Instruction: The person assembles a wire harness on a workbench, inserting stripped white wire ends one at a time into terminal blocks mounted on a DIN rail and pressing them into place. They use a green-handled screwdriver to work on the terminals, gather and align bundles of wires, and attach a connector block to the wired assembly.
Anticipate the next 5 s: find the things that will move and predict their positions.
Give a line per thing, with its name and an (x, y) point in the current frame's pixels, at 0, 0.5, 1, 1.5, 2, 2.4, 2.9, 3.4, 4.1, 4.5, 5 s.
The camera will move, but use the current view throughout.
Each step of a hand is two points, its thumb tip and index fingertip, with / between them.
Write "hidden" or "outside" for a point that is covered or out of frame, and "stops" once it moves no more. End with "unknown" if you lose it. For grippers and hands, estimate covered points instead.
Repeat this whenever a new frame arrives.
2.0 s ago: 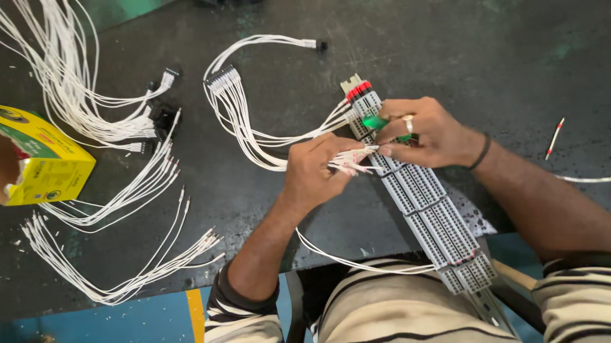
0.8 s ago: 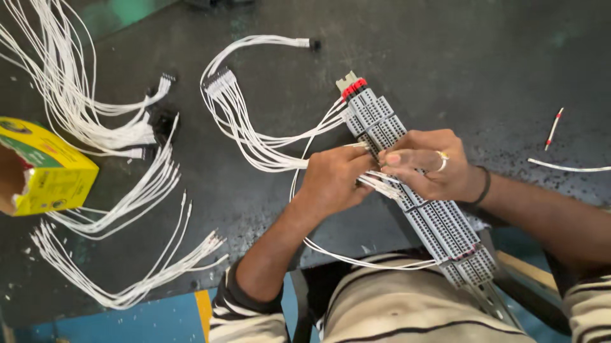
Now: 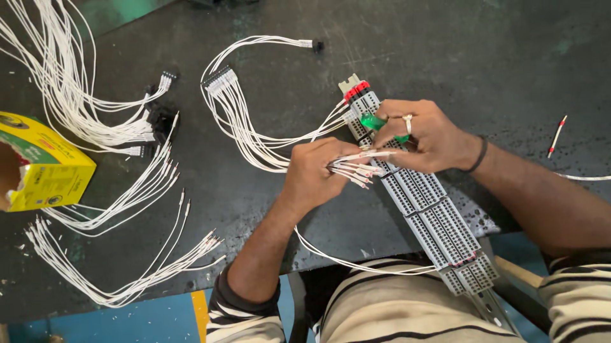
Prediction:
green-handled screwdriver: (388, 130) (409, 78) (373, 109) (367, 128) (420, 65) (392, 117) (390, 119) (388, 123) (387, 128) (382, 134) (389, 154)
left hand: (362, 160)/(359, 151) (350, 152)/(346, 139) (352, 155)/(351, 143) (361, 148)/(358, 135) (350, 156)/(365, 142) (354, 152)/(354, 140) (352, 151)/(356, 136) (347, 153)/(356, 136) (368, 180)/(362, 176) (374, 174)/(375, 165) (368, 172)/(376, 155)
right hand: (383, 154)/(379, 143) (397, 110)/(391, 103) (375, 119)/(369, 78) (375, 137)/(365, 111) (419, 90)/(419, 86) (389, 142)/(387, 135) (387, 143)/(377, 133) (377, 146)/(368, 132) (386, 145)/(378, 98) (381, 150)/(368, 118) (384, 165)/(383, 143)

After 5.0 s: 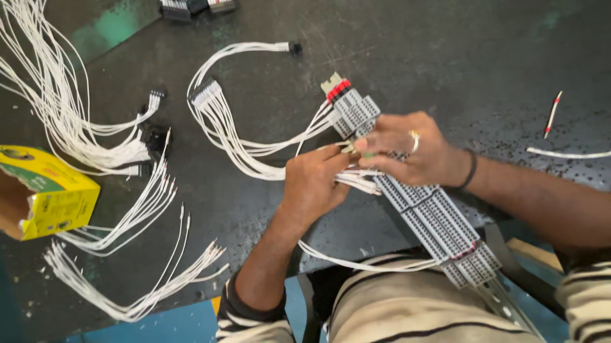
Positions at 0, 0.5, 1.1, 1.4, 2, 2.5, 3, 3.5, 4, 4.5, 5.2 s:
green-handled screwdriver: (368, 153) (361, 153) (368, 149) (375, 148) (375, 149) (372, 148) (374, 150) (362, 157) (363, 157) (357, 158) (369, 123)
left hand: (352, 172)/(358, 155) (358, 173)/(357, 153) (332, 155)/(331, 144) (338, 159)/(339, 145) (339, 160)/(343, 145) (337, 164)/(338, 149) (335, 157)/(330, 149) (358, 168)/(353, 161) (361, 173)/(360, 157) (358, 173)/(357, 154) (344, 157)/(340, 148)
right hand: (365, 165)/(359, 143) (359, 163)/(349, 141) (357, 156)/(365, 137) (363, 153)/(372, 140) (364, 153)/(374, 138) (364, 154)/(369, 140) (363, 152)/(369, 135) (367, 162)/(360, 146) (364, 162)/(357, 146) (365, 168)/(356, 151) (371, 152)/(364, 138)

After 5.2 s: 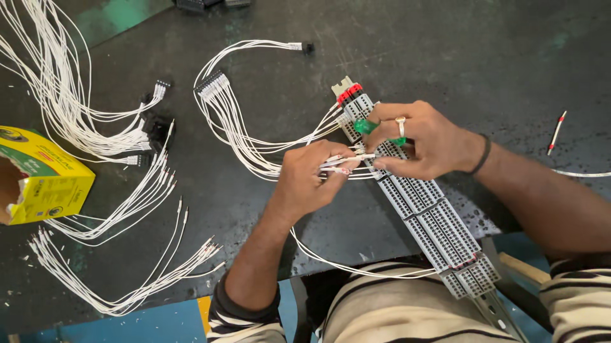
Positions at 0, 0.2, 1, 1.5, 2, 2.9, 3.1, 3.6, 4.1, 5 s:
green-handled screwdriver: (380, 132) (384, 128) (393, 111) (374, 128) (372, 130) (439, 77) (378, 119) (384, 132) (389, 124) (374, 141)
left hand: (353, 165)/(350, 155) (352, 161)/(349, 150) (352, 175)/(348, 164) (358, 169)/(355, 160) (359, 166)/(356, 159) (346, 167)/(354, 155) (351, 185)/(355, 177) (353, 168)/(361, 155) (348, 161)/(351, 149) (363, 176)/(362, 169)
right hand: (379, 161)/(373, 148) (372, 157)/(370, 143) (397, 118)/(397, 73) (370, 138)/(365, 107) (371, 143)/(362, 108) (442, 86)/(442, 53) (390, 133)/(370, 137) (381, 165)/(376, 149) (374, 151)/(381, 138) (375, 153)/(367, 120)

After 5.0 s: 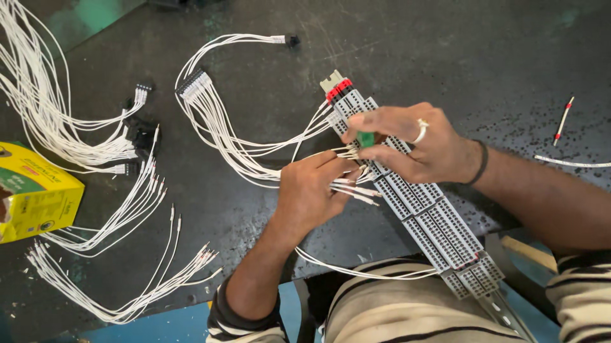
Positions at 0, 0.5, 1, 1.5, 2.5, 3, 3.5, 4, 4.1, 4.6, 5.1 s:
green-handled screwdriver: (365, 140) (365, 161) (387, 95) (377, 129) (384, 112) (389, 121) (387, 116) (368, 143) (380, 139) (456, 110) (375, 131)
left hand: (357, 176)/(355, 168) (355, 176)/(353, 160) (335, 183)/(341, 161) (347, 166)/(344, 155) (358, 187)/(358, 180) (356, 185)/(354, 175) (351, 187)/(350, 176) (359, 182)/(358, 170) (359, 185)/(359, 166) (359, 179)/(360, 168) (346, 171)/(345, 160)
right hand: (367, 152)/(356, 119) (369, 162)/(362, 149) (387, 114)/(371, 119) (374, 160)/(371, 148) (392, 126)/(369, 111) (386, 135)/(390, 82) (386, 128)/(402, 76) (370, 158)/(356, 129) (367, 176)/(363, 173) (406, 133)/(400, 135) (377, 168)/(368, 153)

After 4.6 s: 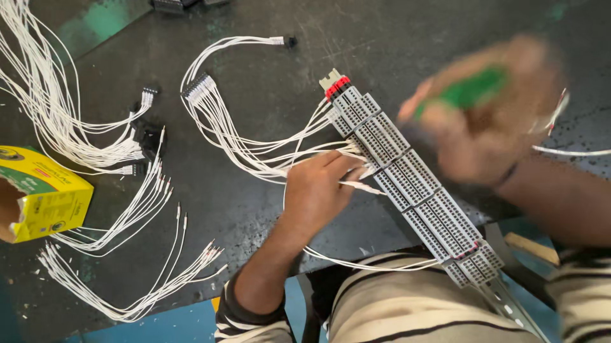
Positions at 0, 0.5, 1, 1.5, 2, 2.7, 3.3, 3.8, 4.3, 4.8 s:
green-handled screwdriver: (449, 99) (373, 125) (374, 120) (378, 105) (363, 127) (394, 128) (372, 122) (370, 114) (396, 67) (349, 98)
left hand: (359, 172)/(360, 162) (347, 165)/(346, 154) (348, 157)/(345, 146) (347, 169)/(345, 165) (352, 166)/(344, 164) (355, 165)/(352, 154) (343, 163)/(344, 151) (342, 149)/(337, 136) (342, 152)/(338, 145) (340, 147)/(333, 139)
right hand: (402, 123)/(396, 125) (377, 161)/(368, 147) (365, 150)/(366, 138) (381, 119)/(368, 90) (366, 137)/(356, 104) (392, 140)/(399, 135) (375, 162)/(365, 142) (366, 136)/(367, 134) (396, 77)/(376, 57) (355, 116)/(342, 71)

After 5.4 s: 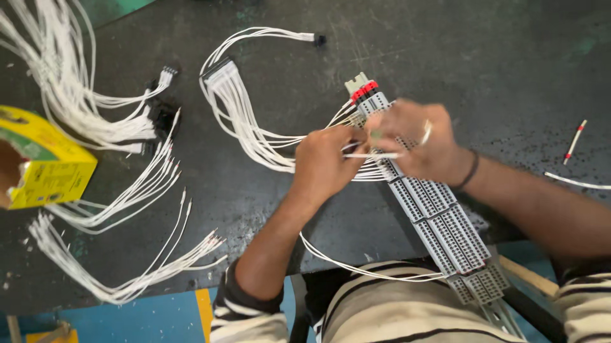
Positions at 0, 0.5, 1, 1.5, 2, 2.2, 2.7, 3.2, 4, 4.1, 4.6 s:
green-handled screwdriver: (375, 135) (447, 90) (404, 135) (423, 98) (396, 132) (396, 132) (391, 160) (437, 104) (404, 149) (387, 153) (404, 153)
left hand: (366, 145)/(363, 135) (361, 160)/(371, 147) (373, 164)/(375, 151) (372, 176)/(369, 168) (374, 171)/(370, 167) (374, 172)/(371, 166) (375, 173)/(373, 168) (399, 222)/(369, 156) (394, 226)/(356, 163) (393, 226)/(354, 165) (387, 230)/(352, 169)
right hand: (385, 139)/(366, 121) (438, 118)/(419, 112) (393, 169)/(395, 155) (411, 134)/(401, 115) (391, 145)/(392, 106) (392, 144)/(391, 103) (385, 166)/(382, 156) (435, 112)/(488, 67) (400, 158)/(413, 134) (395, 160)/(397, 144) (402, 161)/(411, 135)

